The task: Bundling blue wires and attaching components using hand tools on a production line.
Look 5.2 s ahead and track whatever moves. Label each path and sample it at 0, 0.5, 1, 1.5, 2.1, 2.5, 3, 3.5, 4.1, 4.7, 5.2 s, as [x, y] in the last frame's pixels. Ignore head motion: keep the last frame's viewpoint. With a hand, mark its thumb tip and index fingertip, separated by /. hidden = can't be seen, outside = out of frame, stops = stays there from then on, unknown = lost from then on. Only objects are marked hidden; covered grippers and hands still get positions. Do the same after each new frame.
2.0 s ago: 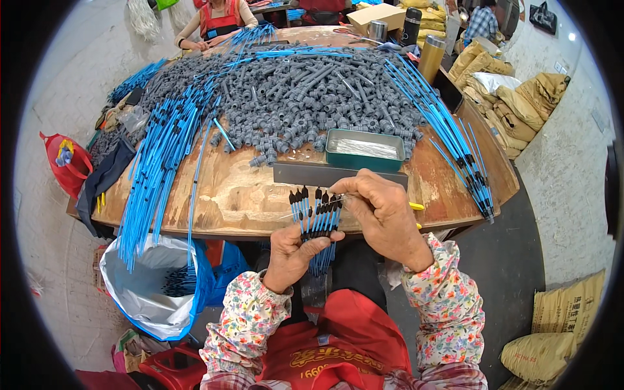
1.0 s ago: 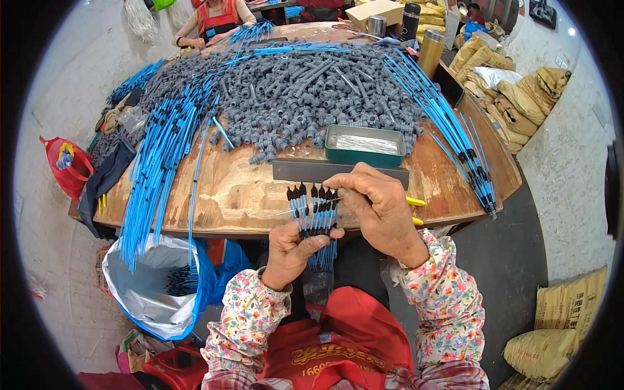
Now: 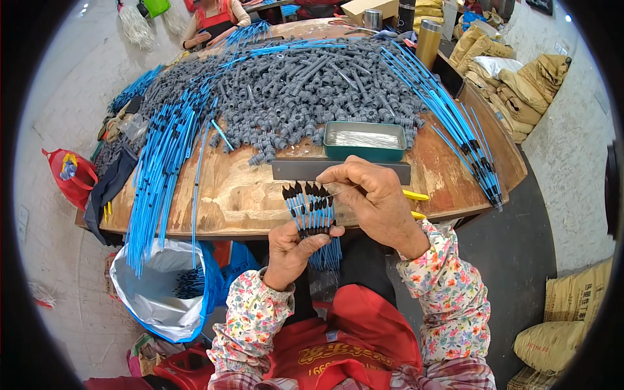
left hand: [325, 236]/[330, 220] [326, 240]/[328, 228] [326, 241]/[330, 232] [324, 241]/[328, 232] [322, 242]/[326, 233] [323, 242]/[327, 234] [325, 243]/[330, 233] [326, 242]/[332, 233] [326, 242]/[331, 233] [327, 241]/[332, 231] [328, 240]/[334, 225]
right hand: [336, 186]/[326, 178] [335, 189]/[324, 181] [332, 189]/[322, 184] [325, 191]/[320, 187] [325, 189]/[311, 184] [319, 190]/[308, 182] [322, 188]/[305, 180] [324, 189]/[310, 184] [319, 190]/[308, 184] [315, 183]/[305, 177] [311, 185]/[305, 180]

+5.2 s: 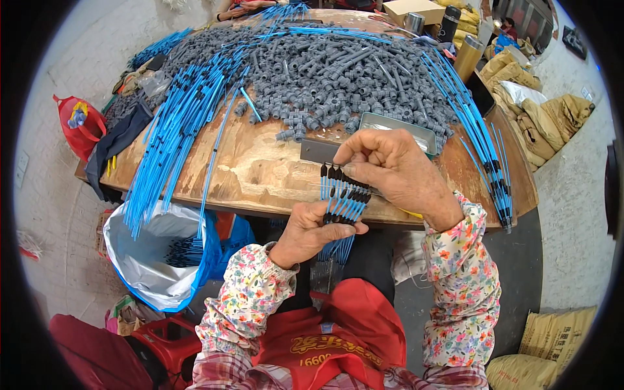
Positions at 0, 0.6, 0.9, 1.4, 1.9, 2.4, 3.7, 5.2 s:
bundle of blue ribs with black tips: [342, 206] [338, 203] [337, 206] [335, 207] [336, 208] [342, 218] [352, 212] [364, 230]
thin metal wire: hidden hidden hidden hidden hidden [334, 181] [360, 168] hidden
left hand: [349, 230]/[358, 216] [346, 231]/[354, 220] [342, 234]/[351, 225] [339, 235]/[347, 228] [339, 233]/[347, 227] [316, 179]/[352, 206] [318, 178]/[357, 185] [340, 191]/[356, 198]
right hand: [350, 170]/[342, 165] [343, 167]/[336, 160] [343, 168]/[339, 162] [333, 161]/[324, 150] [337, 167]/[327, 157] [339, 174]/[335, 175] [337, 198]/[336, 193] [356, 192]/[356, 177]

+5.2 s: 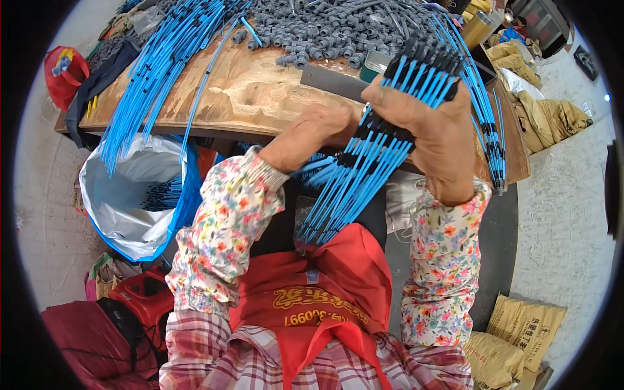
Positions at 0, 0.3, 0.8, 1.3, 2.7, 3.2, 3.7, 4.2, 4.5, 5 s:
bundle of blue ribs with black tips: [382, 141] [397, 137] [403, 148] [404, 138] [294, 306] stops
thin metal wire: hidden hidden hidden hidden hidden [288, 343] [290, 344] [291, 356] stops
left hand: [348, 110]/[361, 125] [346, 123]/[392, 163] [353, 188]/[372, 203] [331, 120]/[398, 154] [304, 285]/[327, 275] [311, 290]/[330, 283] [303, 260]/[316, 255] stops
right hand: [379, 98]/[378, 85] [424, 57]/[414, 53] [446, 75]/[436, 70] [469, 36]/[448, 35] [341, 245]/[336, 233] [298, 238]/[286, 229] [303, 238]/[297, 232] [309, 233]/[301, 229] [305, 232]/[290, 232] [294, 239]/[280, 231]

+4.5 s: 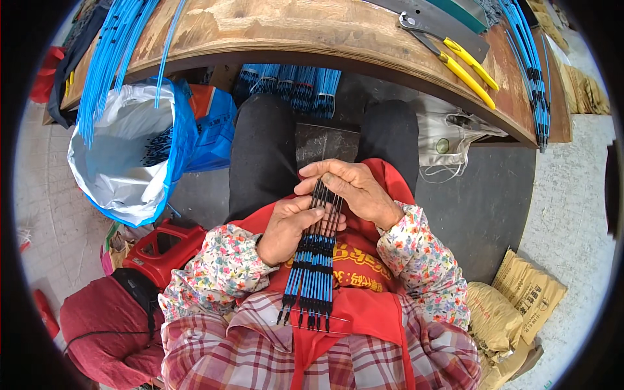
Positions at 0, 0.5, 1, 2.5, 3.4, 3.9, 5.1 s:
thin metal wire: [314, 328] [314, 326] [306, 311] [317, 325] [315, 328] stops
thin metal wire: hidden hidden hidden hidden [342, 179] [337, 179] [323, 182]
left hand: [318, 210]/[335, 202] [324, 209]/[336, 207] [329, 207]/[339, 201] [329, 207]/[340, 196] [331, 211]/[341, 201] [330, 211]/[341, 198] [324, 209]/[338, 200]
right hand: [325, 176]/[305, 174] [312, 185]/[293, 174] [450, 19]/[438, 7] [382, 135]/[373, 133] [362, 188]/[348, 174] [359, 182]/[342, 169] [339, 187]/[321, 177]

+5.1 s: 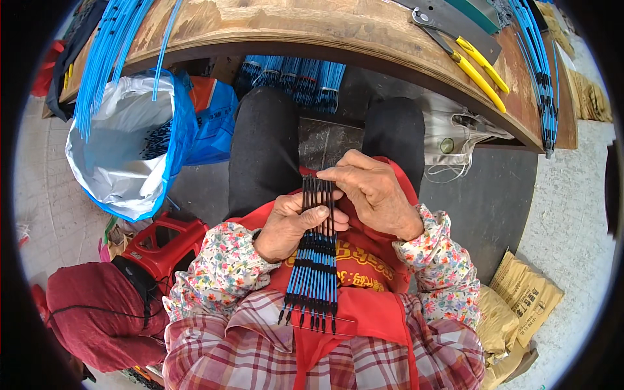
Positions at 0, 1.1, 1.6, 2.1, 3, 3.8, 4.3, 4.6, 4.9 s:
bundle of blue ribs with black tips: [315, 259] [315, 261] [315, 260] [315, 261] [316, 259] [313, 269] [317, 255] [321, 240] [342, 168]
thin metal wire: [314, 330] [315, 332] [315, 332] [316, 332] [318, 331] [318, 330] [313, 324] [317, 281] [351, 130]
thin metal wire: [324, 178] [324, 181] [323, 181] [321, 183] [316, 179] [301, 176] hidden hidden hidden
left hand: [324, 207]/[338, 197] [319, 202]/[338, 199] [320, 203]/[338, 199] [321, 206]/[341, 201] [318, 199]/[342, 199] [316, 218]/[322, 194] [320, 307]/[353, 296] [334, 285]/[352, 275] [368, 177]/[378, 170]
right hand: [339, 184]/[321, 174] [345, 185]/[330, 177] [344, 185]/[328, 178] [340, 182]/[325, 177] [333, 182]/[317, 175] [303, 185]/[309, 177] [302, 207]/[314, 211] [318, 185]/[318, 185] [397, 153]/[379, 135]

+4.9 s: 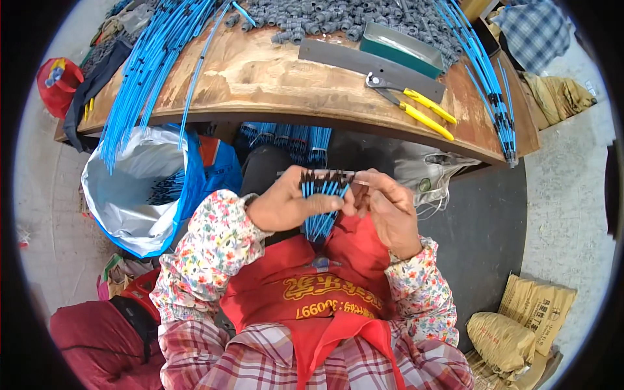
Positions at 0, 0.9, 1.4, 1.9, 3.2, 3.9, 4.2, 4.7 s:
bundle of blue ribs with black tips: [322, 203] [328, 171] [333, 164] [328, 168] [328, 168] [328, 173] stops
thin metal wire: [327, 175] [323, 129] [332, 126] [323, 130] stops
small gray plastic fitting: hidden hidden hidden hidden [445, 70] [458, 89] stops
left hand: [340, 207]/[349, 203] [345, 159]/[347, 149] [347, 153]/[351, 148] [340, 154]/[345, 149] [339, 160]/[341, 150] [338, 155]/[342, 152] [336, 159]/[337, 149] [336, 157]/[337, 146]
right hand: [363, 188]/[349, 177] [351, 144]/[354, 141] [368, 140]/[370, 140] [359, 137]/[359, 142] [446, 73]/[449, 62] [466, 82]/[460, 82] [468, 82]/[461, 79] [464, 86]/[459, 75]

